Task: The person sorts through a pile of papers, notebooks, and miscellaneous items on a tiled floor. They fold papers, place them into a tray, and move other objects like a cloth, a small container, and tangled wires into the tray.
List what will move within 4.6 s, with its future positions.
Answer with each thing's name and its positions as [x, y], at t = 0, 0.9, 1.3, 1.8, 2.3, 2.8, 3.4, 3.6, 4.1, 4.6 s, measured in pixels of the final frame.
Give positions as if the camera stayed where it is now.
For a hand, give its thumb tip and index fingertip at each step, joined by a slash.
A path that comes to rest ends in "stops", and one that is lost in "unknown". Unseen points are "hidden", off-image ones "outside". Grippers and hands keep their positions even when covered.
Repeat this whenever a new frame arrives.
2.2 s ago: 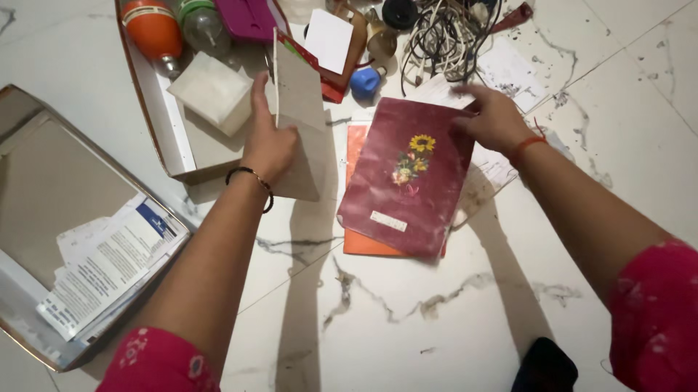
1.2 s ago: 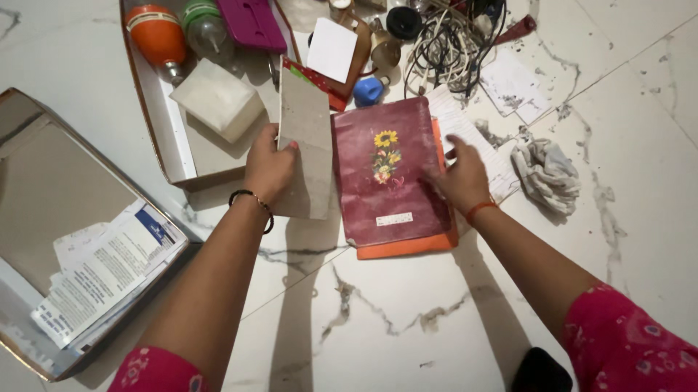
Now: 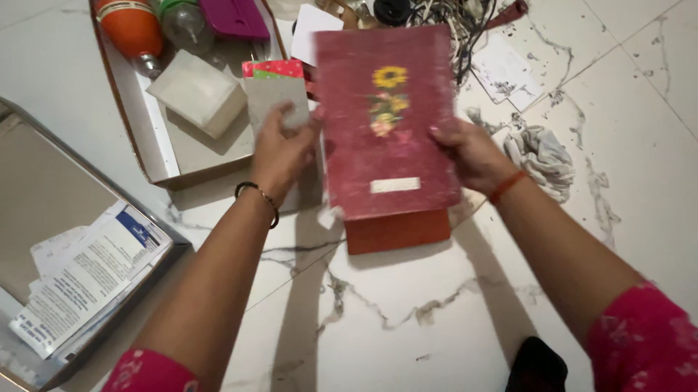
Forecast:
maroon notebook with sunflower: [387, 122] [309, 146] [325, 233] [327, 226] [329, 219] [358, 166] [209, 255] [117, 301] hidden hidden
orange notebook: [398, 231] [418, 124] [311, 139] [271, 148] [280, 135] [313, 106] [99, 200] outside stops
grey cardboard piece with red and green edge: [279, 120] [279, 120] [279, 120] [279, 120] [279, 120] [279, 120] [279, 120] [279, 120] [279, 120] [307, 130]
left hand: [316, 126]/[298, 113] [281, 143]/[283, 133] [298, 143]/[292, 130] [253, 150]/[237, 132] [253, 139]/[239, 119] [205, 145]/[190, 145] outside outside [58, 251]/[49, 245] [165, 201]/[161, 190]
right hand: [436, 129]/[429, 124] [458, 124]/[456, 118] [396, 127]/[399, 121] [392, 158]/[415, 138] [348, 150]/[350, 141] [383, 127]/[376, 126] [195, 176]/[190, 170] [123, 187]/[144, 158] [307, 117]/[327, 103] [332, 138]/[333, 130]

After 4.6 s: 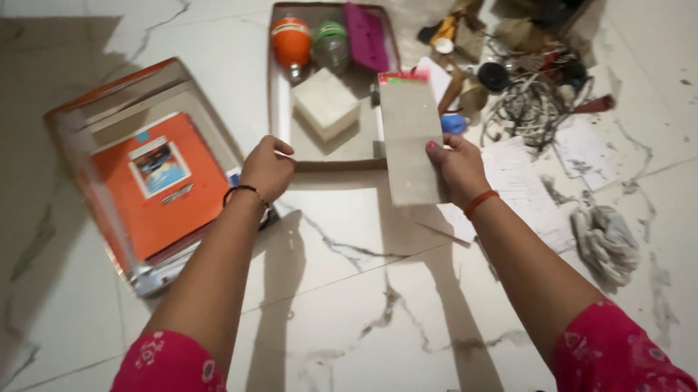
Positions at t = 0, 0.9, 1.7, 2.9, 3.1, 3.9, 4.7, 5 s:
grey cardboard piece with red and green edge: [412, 138] [472, 184] [248, 107] [179, 157] [192, 138] [218, 140] stops
handwritten paper sheet: [453, 218] [453, 218] [453, 218] [453, 218] [453, 218] [446, 181] [493, 148] [455, 161]
left hand: [288, 163]/[286, 155] [432, 179]/[424, 135] [230, 134]/[212, 112] [224, 200]/[172, 184] [222, 175]/[186, 164] [409, 177]/[398, 165] [413, 170]/[401, 156] [431, 156]/[416, 150]
right hand: [429, 150]/[429, 145] [487, 180]/[464, 168] [409, 146]/[406, 141] [358, 150]/[356, 143] [375, 150]/[374, 143] [466, 183]/[485, 174] [525, 144]/[523, 145] [493, 148]/[489, 158]

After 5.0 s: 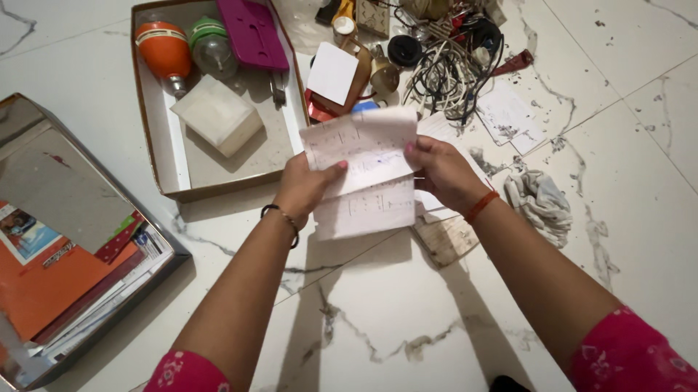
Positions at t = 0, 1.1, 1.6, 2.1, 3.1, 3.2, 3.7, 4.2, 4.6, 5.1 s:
handwritten paper sheet: [362, 172] [282, 191] [290, 187] [295, 200] [322, 171] [334, 190] [341, 212] [322, 218] [348, 178] [302, 184]
folded printed letter: [431, 194] [375, 182] [343, 149] [396, 179] [382, 222] stops
left hand: [344, 164]/[332, 158] [262, 186]/[258, 167] [278, 183]/[287, 157] [288, 170]/[292, 160] [300, 179]/[304, 165] [293, 183]/[306, 170] [291, 170]/[296, 157] [335, 179]/[332, 177] [248, 190]/[245, 181] [294, 185]/[296, 181]
right hand: [413, 140]/[411, 152] [373, 194]/[396, 172] [366, 142]/[362, 138] [408, 154]/[418, 118] [372, 162]/[367, 158] [375, 157]/[371, 153] [393, 171]/[382, 179] [340, 177]/[341, 171] [390, 152]/[378, 147] [405, 176]/[440, 151]

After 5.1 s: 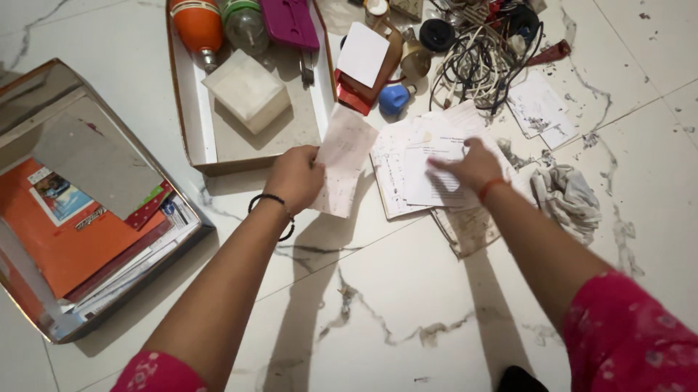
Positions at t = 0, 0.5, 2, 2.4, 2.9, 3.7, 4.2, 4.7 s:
handwritten paper sheet: [344, 160] [335, 136] [292, 106] [284, 105] hidden hidden hidden hidden
folded printed letter: [436, 172] [442, 104] [321, 155] [317, 153] [330, 167] hidden hidden hidden
small handwritten booklet: [390, 174] [390, 174] [401, 118] [414, 147] [352, 119] [282, 152] [254, 167] [106, 195]
small white paper slip: hidden hidden hidden [361, 215] [361, 215] [363, 207] [249, 97] [51, 178]
left hand: [321, 165]/[322, 161] [317, 153]/[323, 139] [300, 156]/[315, 132] [300, 154]/[314, 135] [286, 89]/[331, 112] [270, 151]/[234, 73] [216, 104]/[225, 70] [68, 195]/outside
right hand: [430, 164]/[468, 141] [453, 120]/[446, 119] [437, 120]/[443, 121] [437, 126]/[443, 121] [399, 131]/[392, 125] [379, 207]/[377, 181] [285, 87]/[291, 92] [221, 135]/[231, 122]

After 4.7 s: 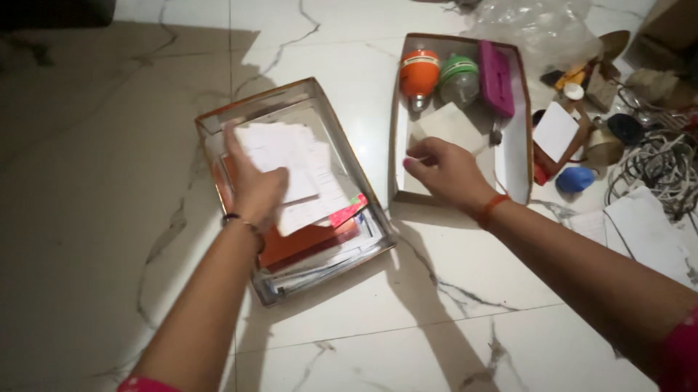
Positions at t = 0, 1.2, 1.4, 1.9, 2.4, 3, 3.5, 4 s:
small handwritten booklet: [311, 185] [266, 179] [266, 179] hidden hidden hidden hidden hidden
small white paper slip: [278, 161] [256, 165] [256, 165] hidden hidden hidden hidden hidden
blank white folded paper: [649, 234] [649, 234] [649, 234] [660, 201] outside [612, 201] [672, 190] [671, 199]
left hand: [280, 177]/[228, 124] [372, 164]/[363, 156] [408, 171]/[407, 163] [519, 203]/[508, 191] [595, 205]/[562, 194] [538, 204]/[537, 179] [575, 187]/[565, 174] [560, 172]/[557, 173]
right hand: [407, 164]/[412, 155] [610, 194]/[608, 189] [624, 213]/[628, 212] [592, 251]/[622, 229] [682, 217]/[666, 212] [638, 214]/[621, 221] [625, 167]/[592, 181] [609, 192]/[608, 187]

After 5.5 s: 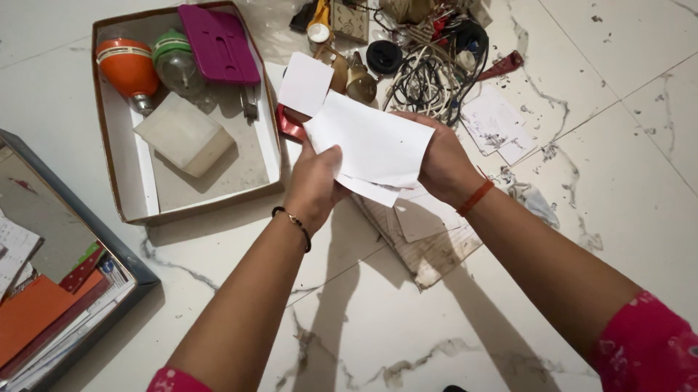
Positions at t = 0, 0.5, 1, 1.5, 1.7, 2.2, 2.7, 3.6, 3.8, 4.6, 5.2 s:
blank white folded paper: [369, 145] [380, 147] [369, 174] [384, 190] [381, 193] [320, 183] [321, 170] [356, 225] [354, 223] [345, 214] [365, 168]
white printed receipt: [423, 218] [423, 218] [423, 218] [423, 218] [423, 218] [423, 218] [423, 148] [359, 174] [357, 175] [345, 146] [392, 98]
left hand: [338, 148]/[330, 125] [304, 147]/[314, 125] [318, 155]/[320, 137] [344, 156]/[346, 141] [347, 147]/[347, 149] [281, 151]/[278, 152] [271, 165]/[292, 148] [334, 161]/[332, 137] [332, 159]/[342, 136] [342, 160]/[341, 146] [364, 126]/[356, 100]
right hand: [403, 123]/[388, 117] [411, 130]/[398, 131] [407, 146]/[393, 139] [367, 151]/[366, 141] [355, 156]/[362, 160] [445, 151]/[449, 152] [435, 146]/[437, 149] [375, 151]/[373, 153] [369, 157]/[369, 139] [374, 175]/[380, 134] [512, 126]/[516, 120]

